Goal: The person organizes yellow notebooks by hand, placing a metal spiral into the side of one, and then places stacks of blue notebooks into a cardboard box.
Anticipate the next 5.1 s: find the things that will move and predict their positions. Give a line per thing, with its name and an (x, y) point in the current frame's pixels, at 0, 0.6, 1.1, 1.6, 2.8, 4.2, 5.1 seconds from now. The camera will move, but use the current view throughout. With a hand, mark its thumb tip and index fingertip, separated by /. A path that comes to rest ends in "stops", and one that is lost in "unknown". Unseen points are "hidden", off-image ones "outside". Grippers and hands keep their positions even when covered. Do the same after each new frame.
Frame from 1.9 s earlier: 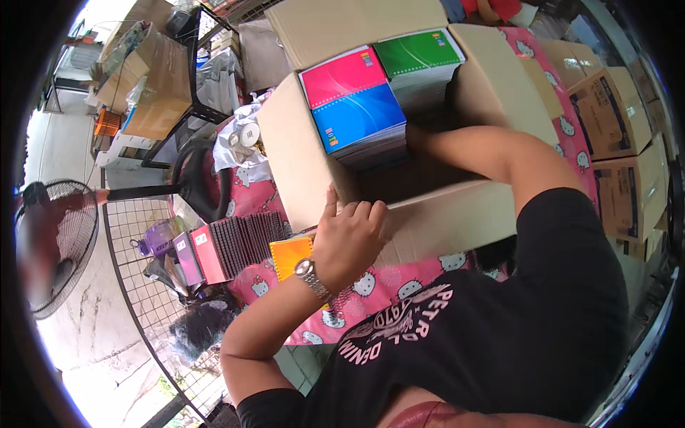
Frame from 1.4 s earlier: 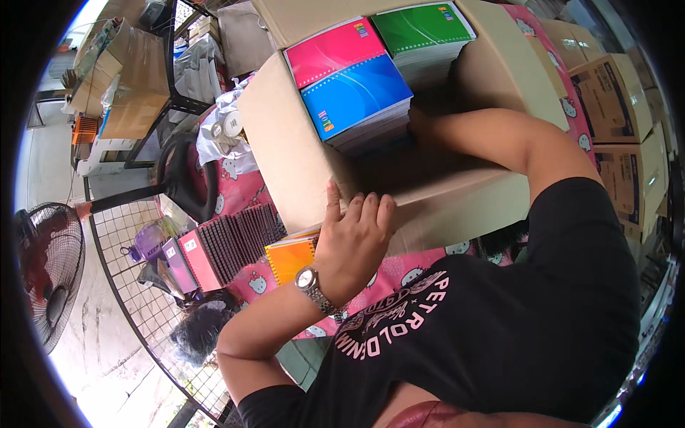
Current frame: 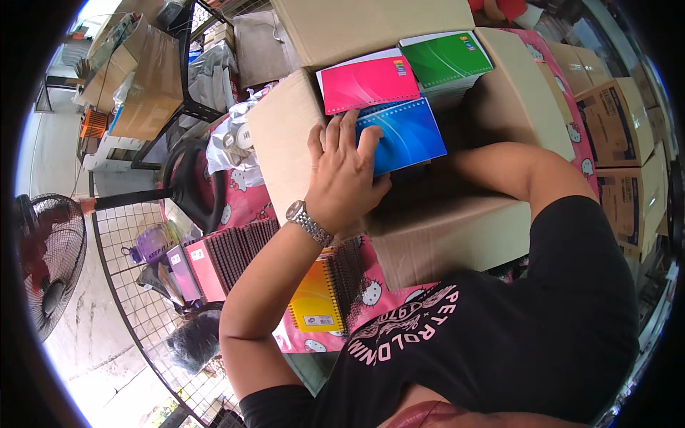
stack of blue notebooks: (400, 144) (404, 147) (407, 135) (419, 145) (597, 386) (414, 347) (396, 305)
blue pocket notebook: (399, 136) (403, 139) (403, 116) (418, 139) (603, 370) (408, 307) (379, 269)
left hand: (381, 174)/(374, 129) (379, 174)/(377, 127) (397, 161)/(362, 83) (397, 176)/(387, 104) (529, 398)/(604, 379) (422, 340)/(377, 314) (383, 308)/(395, 293)
right hand: (415, 170)/(419, 171) (409, 172)/(415, 174) (412, 172)/(419, 173) (414, 176)/(421, 177) (517, 331)/(494, 311) (444, 291)/(434, 275) (425, 295)/(398, 288)

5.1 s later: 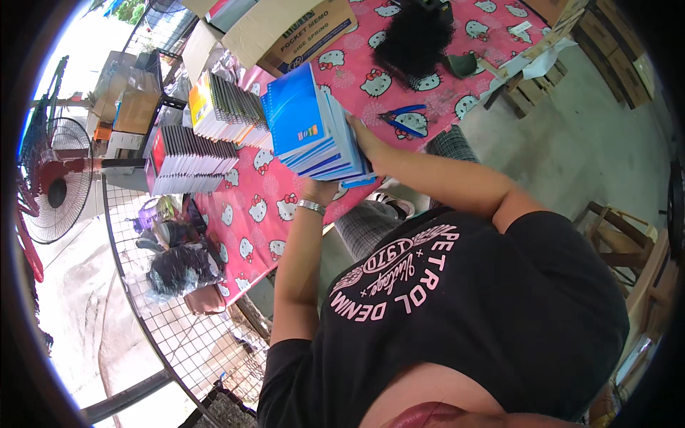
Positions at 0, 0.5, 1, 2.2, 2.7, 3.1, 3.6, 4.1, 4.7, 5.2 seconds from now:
stack of blue notebooks: (319, 134) (332, 128) (337, 138) (331, 144) (360, 138) stops
blue pocket notebook: (293, 109) (306, 106) (307, 131) (298, 135) (323, 115) (327, 109) (315, 104) (314, 101) (324, 103) (326, 102)
black spiral coil: hidden hidden hidden hidden (405, 52) (400, 43) (353, 56) (342, 69) (345, 84) (358, 73)
left hand: (313, 149)/(332, 141) (333, 157)/(355, 138) (389, 177)/(391, 173) (319, 160)/(334, 155) (270, 157)/(256, 142) (343, 138)/(338, 118) (338, 90)/(327, 78) (333, 87)/(325, 76) (338, 91)/(329, 83) (341, 88)/(334, 70)
right hand: (348, 115)/(332, 134) (338, 108)/(339, 128) (332, 104)/(334, 110) (387, 107)/(391, 112) (403, 55)/(400, 48) (408, 45)/(397, 34) (371, 56)/(352, 49) (366, 66)/(349, 57) (365, 80)/(354, 77) (367, 76)/(348, 49)

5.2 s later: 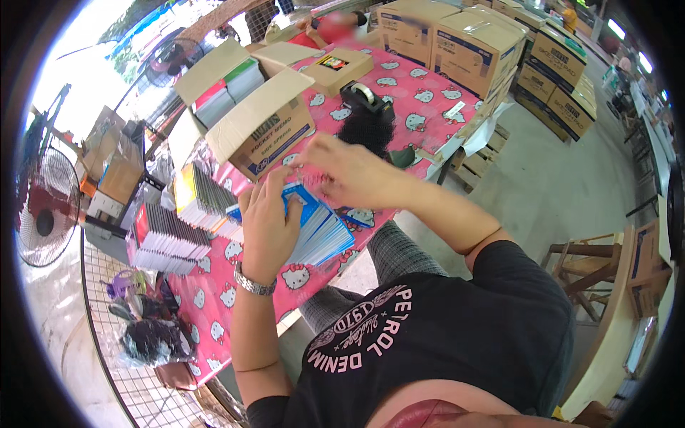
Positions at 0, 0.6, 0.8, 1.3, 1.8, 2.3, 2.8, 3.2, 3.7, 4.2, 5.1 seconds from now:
blue pocket notebook: (284, 203) (279, 202) (277, 208) (291, 199) (291, 204) (290, 201) (284, 199) (279, 199) (264, 200) (258, 201) (229, 265)
dark green pad tool: (402, 156) (400, 156) (388, 142) (303, 173) (302, 151) (293, 161) (263, 178) (277, 167) (377, 173) stops
blue-handled pliers: (355, 218) (355, 218) (355, 218) (355, 218) (355, 218) (355, 218) (355, 218) (355, 218) (355, 218) (342, 174) (337, 166)
black spiral coil: (305, 182) (296, 186) (278, 196) (275, 194) (272, 201) (269, 200) (259, 197) (262, 192) (240, 198) (237, 197) (215, 272)
left hand: (293, 194)/(288, 180) (297, 189)/(283, 184) (290, 203)/(272, 197) (307, 197)/(280, 188) (304, 198)/(277, 181) (296, 193)/(272, 178) (272, 198)/(257, 182) (266, 199)/(251, 190) (250, 203)/(246, 204) (255, 206)/(251, 204) (231, 282)/(227, 284)
right hand: (311, 184)/(298, 163) (400, 157)/(410, 149) (378, 152)/(385, 145) (326, 164)/(306, 164) (318, 162)/(290, 163) (312, 141)/(278, 157) (283, 159)/(266, 163) (295, 151)/(280, 152) (371, 196)/(375, 174) (341, 191)/(339, 160) (338, 178)/(335, 159)

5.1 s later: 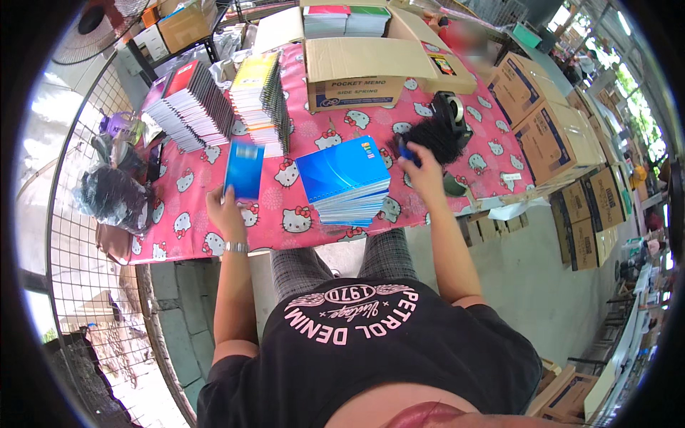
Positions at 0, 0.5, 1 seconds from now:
blue pocket notebook: (244, 170) (247, 209) (247, 209)
blue-handled pliers: (408, 153) (396, 197) (396, 197)
black spiral coil: (228, 168) (237, 210) (237, 210)
black spiral coil: hidden (406, 155) (400, 133)
left hand: (233, 187)/(228, 186) (305, 173)/(300, 159) (350, 168)/(356, 155)
right hand: (400, 163)/(408, 146) (401, 162)/(404, 156) (408, 145)/(406, 127)

